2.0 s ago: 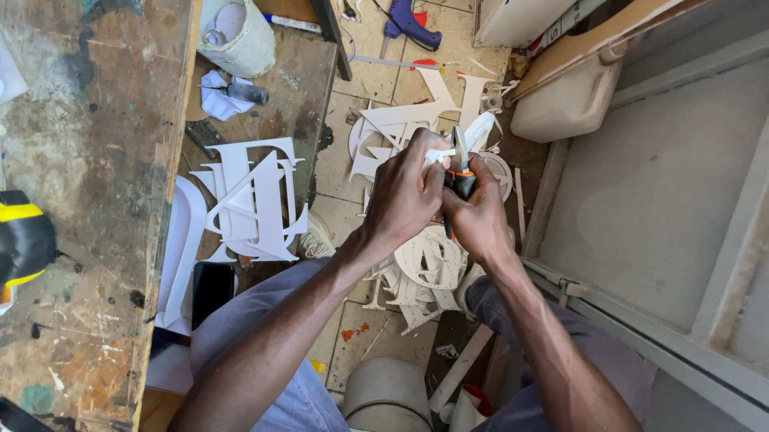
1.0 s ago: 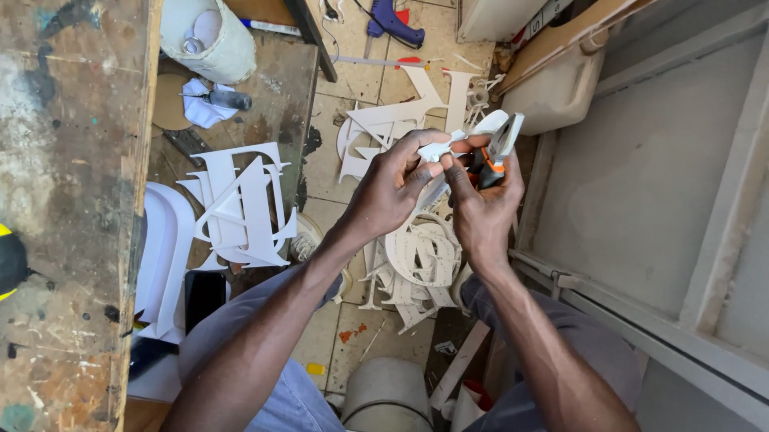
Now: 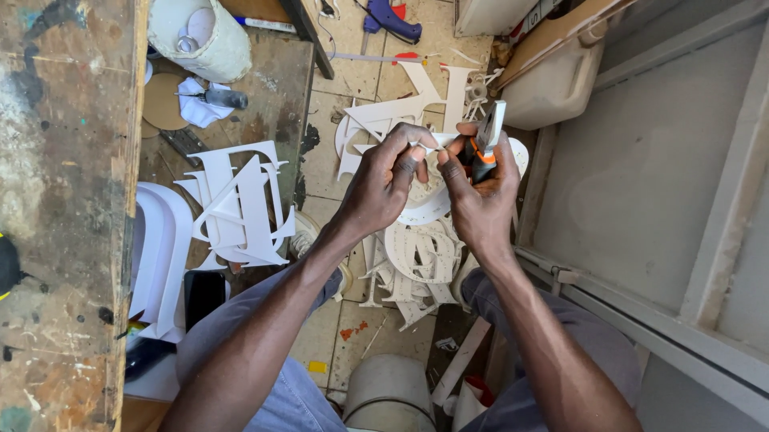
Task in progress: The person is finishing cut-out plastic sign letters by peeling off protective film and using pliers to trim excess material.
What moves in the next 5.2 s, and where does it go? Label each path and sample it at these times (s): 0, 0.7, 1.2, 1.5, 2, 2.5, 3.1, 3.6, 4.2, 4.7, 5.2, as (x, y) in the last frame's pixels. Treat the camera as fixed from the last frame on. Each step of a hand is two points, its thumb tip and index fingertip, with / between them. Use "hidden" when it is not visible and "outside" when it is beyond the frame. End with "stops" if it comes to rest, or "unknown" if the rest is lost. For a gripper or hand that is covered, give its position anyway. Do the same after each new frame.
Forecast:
pliers with orange and black handles: (484, 148) (489, 138) (489, 142) (489, 140) (483, 146) (518, 138) (502, 160) (472, 206) (471, 236) stops
white plastic letter S: (437, 202) (473, 206) (480, 219) (451, 218) (446, 224) (397, 241) (437, 276) stops
long white LED strip: (436, 144) (444, 149) (444, 154) (443, 151) (449, 146) (490, 142) (464, 157) (394, 164) (413, 124) (380, 115) (515, 241)
round white plastic reel: (473, 172) (473, 172) (473, 172) (473, 172) (473, 172) (473, 172) (473, 172) (473, 172) (473, 172) (483, 153) (496, 148)
left hand: (419, 146)/(435, 144) (422, 156)/(429, 143) (427, 161)/(435, 125) (416, 163)/(436, 126) (410, 146)/(427, 136) (408, 190)/(421, 177) (441, 188)/(441, 154) (385, 123)/(392, 132) (422, 126)/(437, 126) (294, 43)/(322, 29) (444, 141)/(475, 138)
right hand: (445, 151)/(464, 127) (441, 158)/(459, 128) (443, 162)/(459, 140) (446, 159)/(461, 137) (449, 155)/(458, 129) (490, 148)/(494, 130) (477, 168)/(480, 152) (480, 224)/(469, 202) (448, 189)/(449, 160) (493, 201)/(505, 209) outside/(757, 111)

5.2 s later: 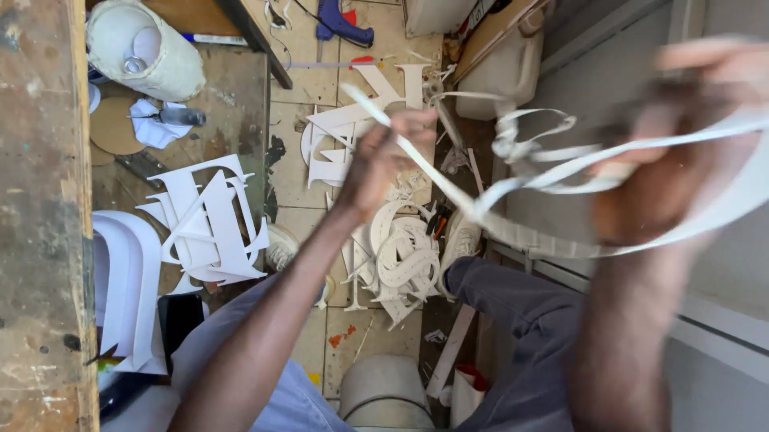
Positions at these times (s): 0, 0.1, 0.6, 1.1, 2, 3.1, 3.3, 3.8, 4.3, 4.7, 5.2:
long white LED strip: (478, 212) (472, 180) (366, 156) (508, 168) (460, 134) (481, 257) (463, 212) (445, 131) (415, 164) (429, 162) (494, 101)
white plastic letter A: (342, 124) (342, 124) (342, 124) (342, 124) (342, 124) (300, 150) (307, 144) (398, 175) (384, 195) (388, 200) (427, 136)
round white plastic reel: (447, 124) (437, 115) (422, 137) (432, 192) (347, 228) stops
left hand: (401, 125)/(431, 121) (459, 145)/(484, 147) (292, 57)/(320, 79) (372, 89)/(400, 103) (420, 155)/(436, 157) (315, 179)/(292, 186) (302, 177)/(291, 171) (351, 198)/(358, 155) (390, 174)/(367, 136) (401, 185)/(375, 149) (340, 152)/(352, 144)
right hand: (721, 67)/(669, 64) (550, 75)/(507, 81) (438, 206)/(437, 200) (698, 159)/(688, 138) (476, 120)/(468, 125) (522, 237)/(525, 234) (487, 197)/(497, 190) (449, 150)/(449, 145) (426, 173)/(423, 166) (436, 166)/(433, 165) (491, 115)/(495, 114)

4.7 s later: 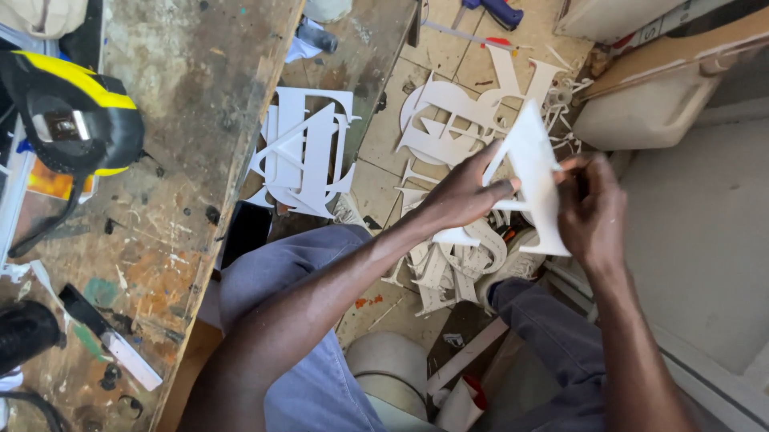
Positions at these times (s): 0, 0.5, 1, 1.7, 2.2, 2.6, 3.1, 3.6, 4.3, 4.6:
long white LED strip: (555, 168) (661, 130) (676, 119) (520, 147) (527, 142) (528, 139) (527, 142) (512, 134) (503, 141) (502, 141)
white plastic letter A: (519, 190) (616, 133) (569, 125) (657, 134) (697, 125) (699, 119) (692, 124) (671, 135) (651, 114) (647, 115)
left hand: (521, 181)/(501, 135) (475, 124)/(483, 121) (484, 113)/(495, 113) (514, 137)/(533, 119) (519, 140)/(535, 122) (525, 141)/(541, 126) (524, 144)/(539, 129) (524, 133)/(532, 128) (501, 107)/(511, 101) (504, 109)/(515, 99)
right hand: (560, 176)/(558, 173) (650, 143)/(654, 144) (656, 137)/(656, 140) (530, 156)/(523, 170) (538, 151)/(528, 170) (532, 150)/(527, 172) (528, 152)/(525, 174) (516, 154)/(514, 172) (509, 157)/(507, 148) (507, 154)/(505, 147)

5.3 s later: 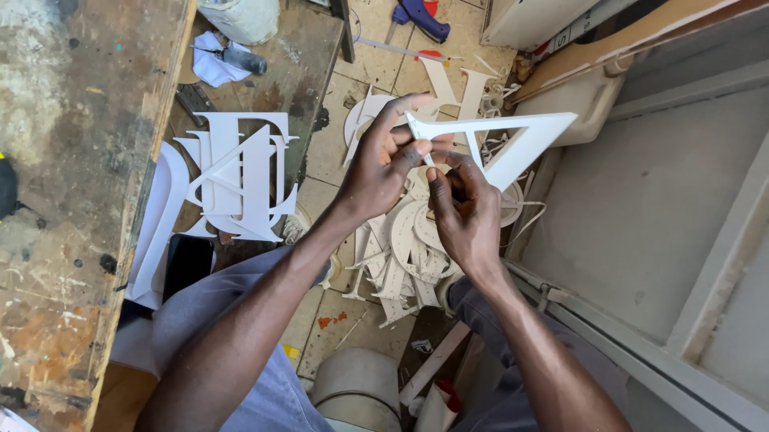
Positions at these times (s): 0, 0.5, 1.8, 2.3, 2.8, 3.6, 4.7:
long white LED strip: (428, 158) (422, 174) (486, 162) (472, 161) (435, 167) (428, 174) (452, 157)
white plastic letter A: (495, 142) (485, 131) (402, 86) (346, 148) (343, 176) (340, 177) (349, 172)
left hand: (427, 140)/(432, 99) (429, 164)/(428, 128) (446, 175)/(462, 128) (426, 172)/(421, 153) (429, 176)/(433, 165) (429, 178)/(439, 170) (429, 159)/(449, 156)
right hand: (434, 174)/(432, 158) (426, 185)/(427, 182) (467, 176)/(490, 159) (457, 176)/(465, 172) (444, 176)/(446, 180) (442, 181)/(442, 184) (457, 162)/(467, 172)

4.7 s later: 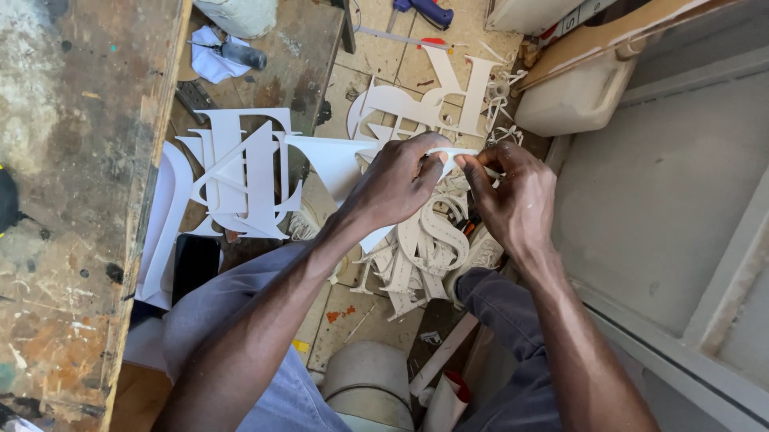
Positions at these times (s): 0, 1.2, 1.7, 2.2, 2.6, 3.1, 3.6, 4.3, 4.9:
long white LED strip: (460, 154) (465, 165) (470, 150) (455, 142) (464, 147) (452, 137) (448, 138) (453, 151) (449, 145)
white plastic letter A: (354, 172) (434, 213) (443, 213) (436, 217) (437, 217) (430, 224) (424, 229) (431, 201) (429, 207)
left hand: (437, 157)/(457, 153) (450, 150)/(456, 114) (447, 166)/(451, 164) (448, 141)/(443, 125) (450, 141)/(447, 122) (447, 140)/(451, 130) (442, 143)/(454, 139) (443, 142)/(446, 135) (442, 136)/(447, 136)
right hand: (466, 158)/(476, 169) (471, 155)/(471, 155) (483, 148)/(481, 147) (466, 158)/(459, 144) (468, 155)/(467, 137) (470, 163)/(459, 149) (471, 169)/(455, 164) (465, 170)/(457, 153) (464, 161)/(465, 151)

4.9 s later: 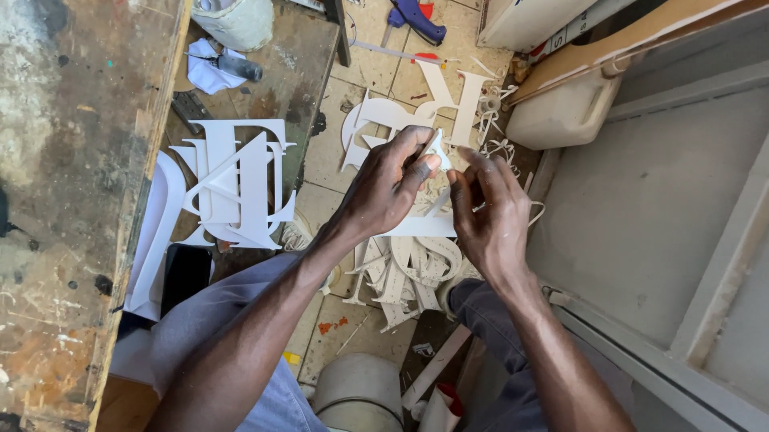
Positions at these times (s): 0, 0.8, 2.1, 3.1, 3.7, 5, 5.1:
long white LED strip: (441, 157) (435, 147) (447, 151) (441, 172) (485, 183) (510, 167) (504, 169)
white plastic letter A: (421, 217) (415, 182) (425, 186) (443, 194) (454, 180) (467, 221) (466, 221)
left hand: (433, 149)/(439, 148) (406, 124)/(401, 129) (431, 140)/(421, 132) (398, 207)/(417, 184) (420, 178)/(428, 173) (440, 201)/(444, 213) (454, 203)/(452, 215)
right hand: (455, 173)/(456, 163) (453, 178)/(453, 149) (469, 166)/(457, 157) (457, 186)/(457, 167) (493, 185)/(493, 188) (503, 167)/(513, 173) (495, 170)/(507, 176)

